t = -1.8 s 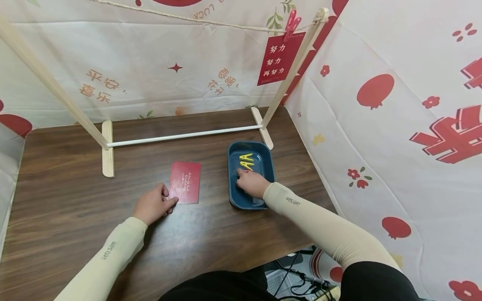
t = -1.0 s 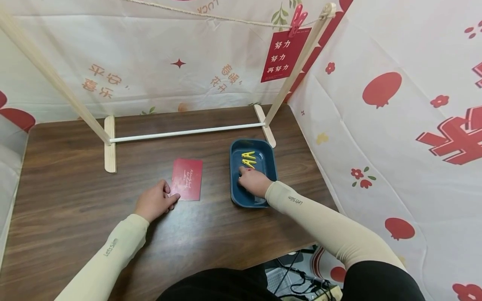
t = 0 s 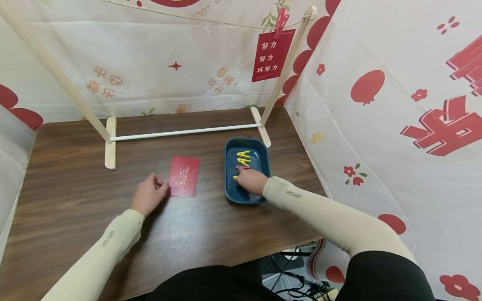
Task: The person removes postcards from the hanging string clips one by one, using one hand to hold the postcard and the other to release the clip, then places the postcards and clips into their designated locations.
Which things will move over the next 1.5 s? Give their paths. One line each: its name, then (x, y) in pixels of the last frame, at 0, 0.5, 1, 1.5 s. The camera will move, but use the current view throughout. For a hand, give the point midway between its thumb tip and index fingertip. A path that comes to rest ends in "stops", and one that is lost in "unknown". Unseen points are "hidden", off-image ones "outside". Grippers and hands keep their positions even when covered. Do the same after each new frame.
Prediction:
left hand: (173, 182) (203, 132) (238, 107) unknown
right hand: (247, 180) (262, 112) (282, 35) unknown

